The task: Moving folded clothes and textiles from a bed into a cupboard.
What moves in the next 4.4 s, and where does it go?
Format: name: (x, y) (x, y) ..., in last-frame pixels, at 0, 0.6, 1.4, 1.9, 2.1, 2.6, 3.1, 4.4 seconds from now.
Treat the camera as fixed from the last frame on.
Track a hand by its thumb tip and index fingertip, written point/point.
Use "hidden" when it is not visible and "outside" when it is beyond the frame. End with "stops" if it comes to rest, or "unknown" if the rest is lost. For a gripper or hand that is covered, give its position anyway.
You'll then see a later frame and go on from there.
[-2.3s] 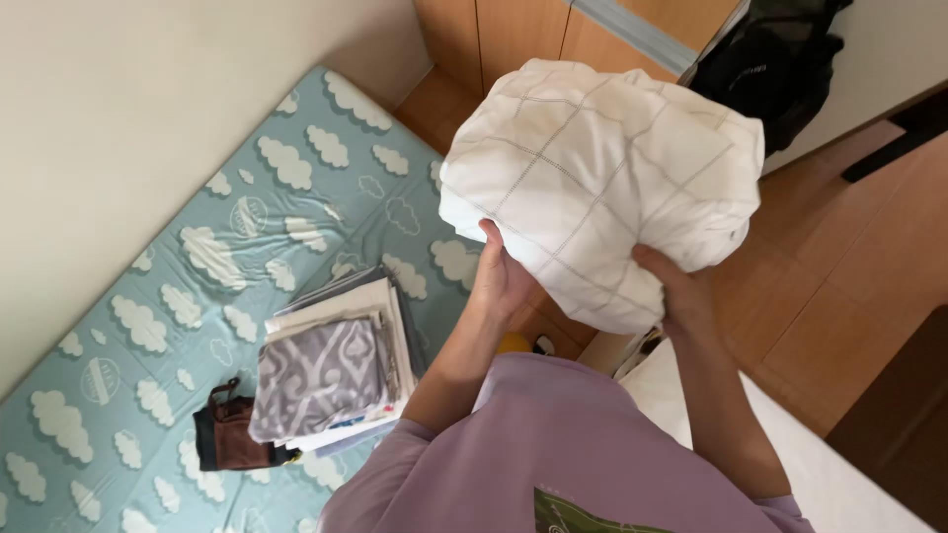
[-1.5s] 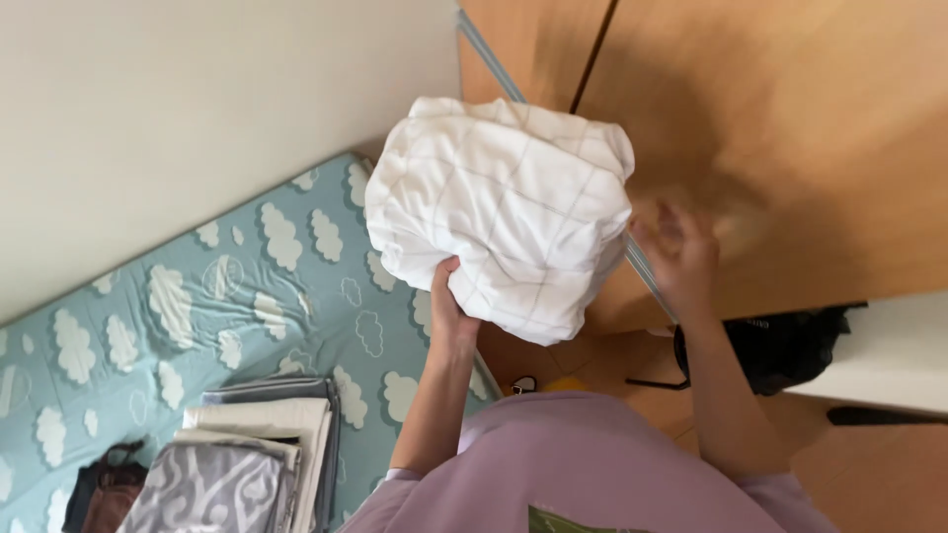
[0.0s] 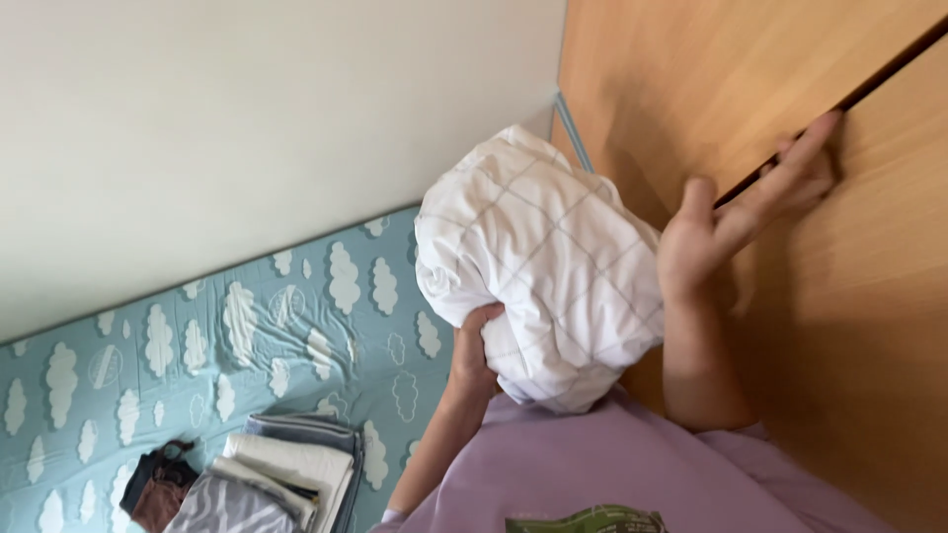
white checked folded sheet: (536, 266) (515, 237) (487, 284) (431, 313) (396, 330) (422, 320) (457, 307) (659, 140)
wooden cupboard door: (711, 81) (711, 81) (706, 156) (631, 131) (579, 115) (572, 119) (457, 109) outside
wooden cupboard door: (859, 303) (859, 303) (859, 303) (859, 303) (859, 303) (859, 303) (859, 303) (761, 426)
left hand: (497, 305)/(493, 278) (481, 290)/(475, 265) (451, 317)/(457, 303) (406, 350)/(408, 334) (378, 375)/(381, 356) (400, 353)/(405, 334) (429, 324)/(432, 312) (609, 122)/(619, 130)
right hand: (701, 188)/(822, 125) (695, 216)/(742, 188) (605, 267)/(616, 245) (517, 242)/(537, 216) (483, 284)/(465, 259) (528, 234)/(560, 165) (377, 196)/(407, 119) (649, 231)/(651, 234)

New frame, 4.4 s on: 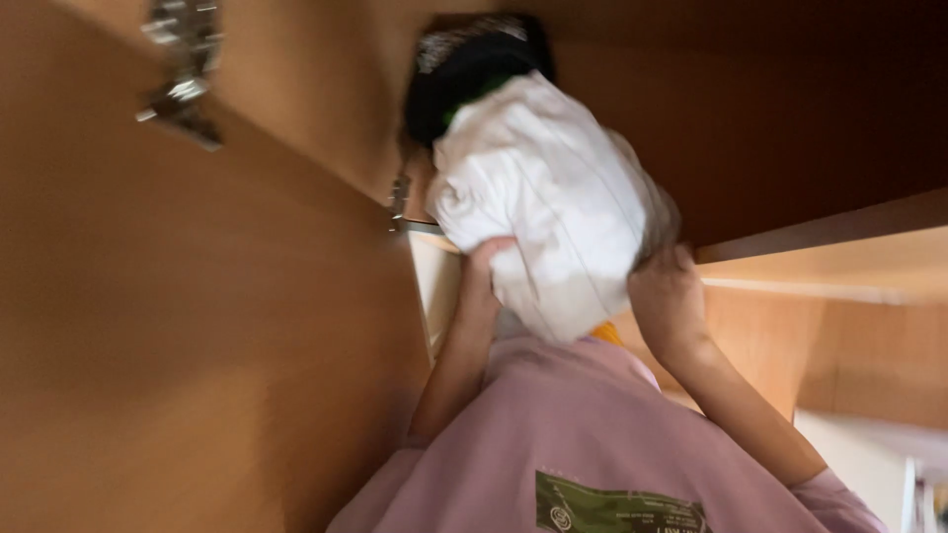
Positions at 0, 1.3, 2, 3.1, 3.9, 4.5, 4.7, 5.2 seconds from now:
white checked folded sheet: (551, 207) (663, 225) (777, 124) (792, 129) (816, 125) stops
wooden cupboard door: (837, 255) outside stops
left hand: (504, 242)/(512, 231) (601, 222)/(620, 222) (760, 195)/(756, 190) (775, 54)/(738, 32) (880, 127)/(887, 70) (821, 136)/(804, 78) (822, 146)/(807, 95) (894, 396)/(895, 388)
right hand: (661, 290)/(662, 289) (838, 472)/(840, 462) (921, 198)/(891, 178) (924, 114)/outside outside (872, 180)/(913, 150) (865, 228)/(901, 222) (872, 432)/(879, 436)

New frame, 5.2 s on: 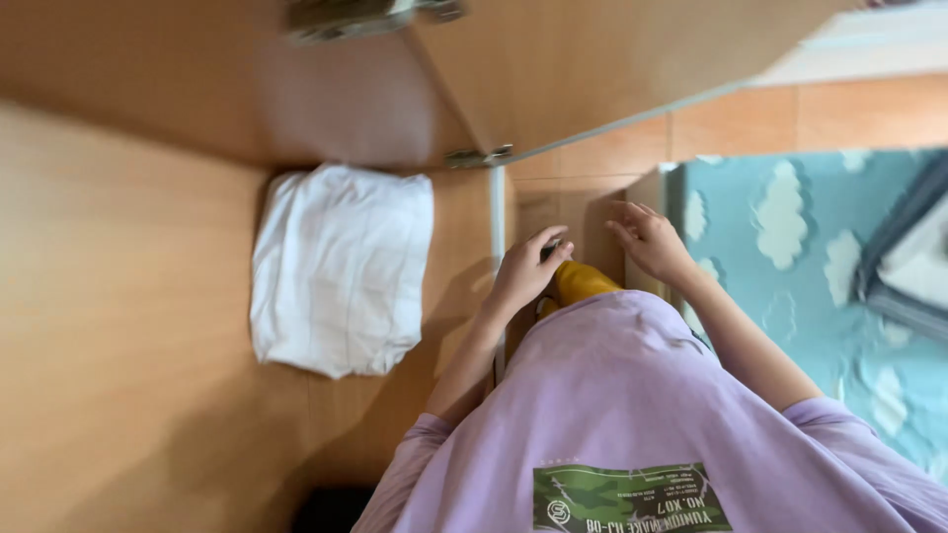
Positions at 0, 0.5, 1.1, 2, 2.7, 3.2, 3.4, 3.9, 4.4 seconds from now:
grey patterned pillowcase: hidden outside outside outside (848, 117) (305, 191) (273, 192) (277, 189) (294, 181)
left hand: (572, 245)/(563, 228) (877, 232)/(867, 227) outside outside (685, 135)/(646, 121) (296, 237)/(242, 289) (299, 206)/(249, 219) (315, 199)/(278, 208) (298, 209)/(270, 235)
right hand: (610, 226)/(613, 208) (915, 260)/(904, 251) outside outside (814, 125)/(784, 99) (332, 97)/(315, 47) (308, 157)/(280, 125) (310, 200)/(282, 189) (283, 175)/(277, 155)

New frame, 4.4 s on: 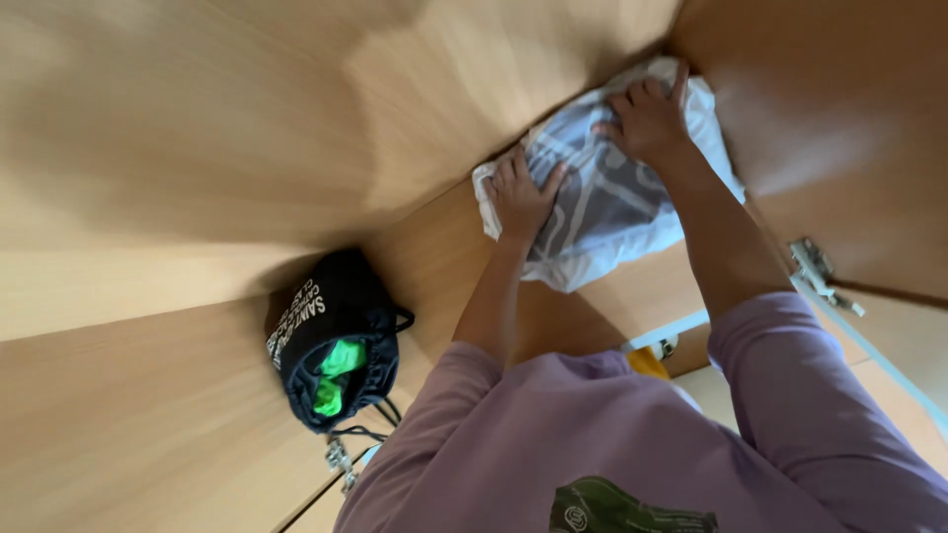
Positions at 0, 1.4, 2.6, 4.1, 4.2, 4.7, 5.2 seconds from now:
grey patterned pillowcase: (600, 175) (610, 232) (610, 232) (610, 232) (610, 232) hidden hidden
grey patterned pillowcase: outside outside outside outside (847, 525) (590, 229) (555, 179)
left hand: (564, 172)/(518, 149) outside outside outside outside/(858, 501) (509, 254)/(501, 220) (505, 226)/(488, 187)
right hand: (593, 127)/(611, 98) outside outside outside outside (628, 258)/(692, 179) (582, 201)/(599, 151)

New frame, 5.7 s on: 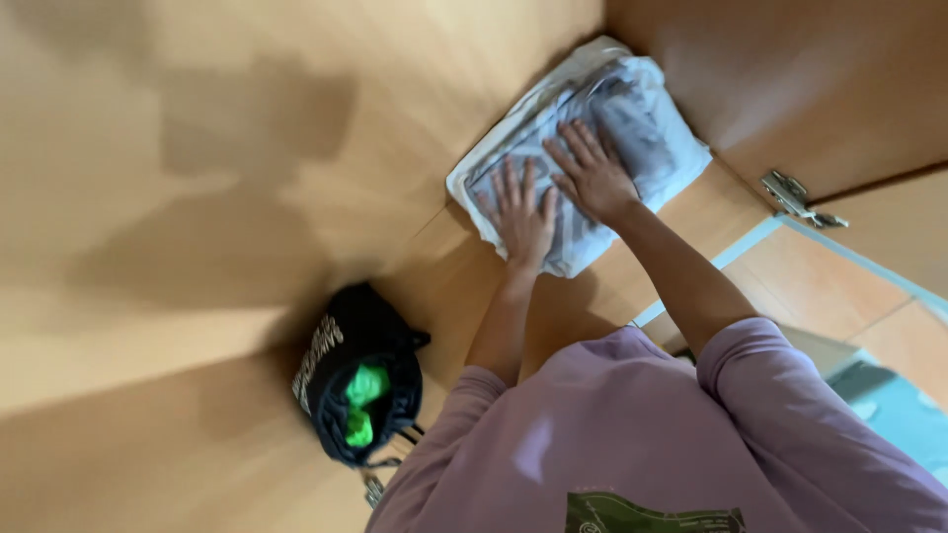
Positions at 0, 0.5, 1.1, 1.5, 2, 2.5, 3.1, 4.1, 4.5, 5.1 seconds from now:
white floral quilted cover: outside outside outside outside outside outside outside (447, 269) (443, 265) (434, 263)
left hand: (552, 189)/(524, 158) (632, 187)/(599, 147) outside outside outside outside outside (435, 321)/(405, 310) (458, 310)/(430, 289) (476, 298)/(443, 280)
right hand: (552, 178)/(546, 139) (695, 197)/(719, 150) outside outside outside outside outside (524, 291)/(525, 270) (472, 299)/(459, 272) (500, 302)/(490, 271)

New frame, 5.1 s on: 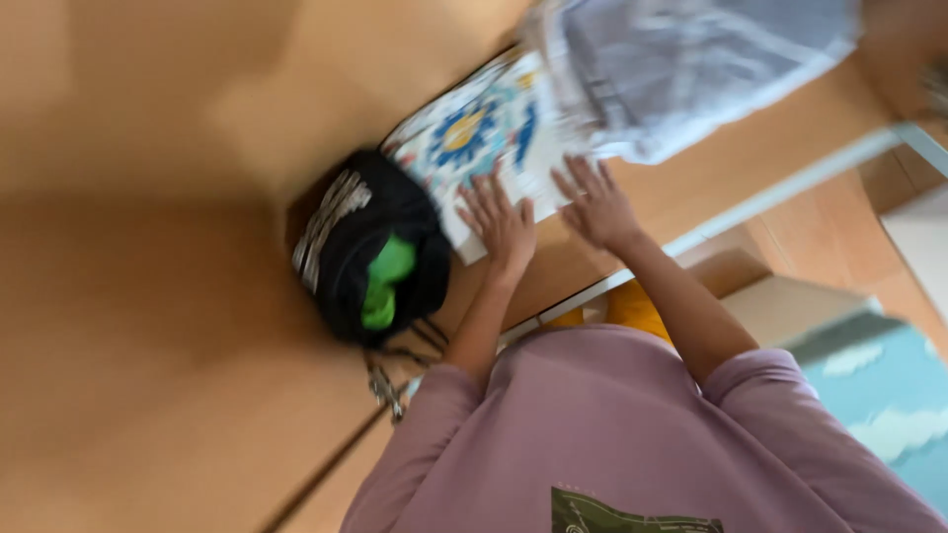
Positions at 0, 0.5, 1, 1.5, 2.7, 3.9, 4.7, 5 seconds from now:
white floral quilted cover: outside outside outside outside outside (924, 277) (627, 165) (670, 174)
left hand: (532, 199)/(497, 172) (915, 362)/(904, 353) outside outside outside (844, 269)/(876, 207) (613, 181)/(593, 149) (706, 208)/(696, 174)
right hand: (560, 208)/(556, 169) (944, 403)/outside outside outside outside outside (649, 191)/(648, 150) (730, 267)/(745, 230)

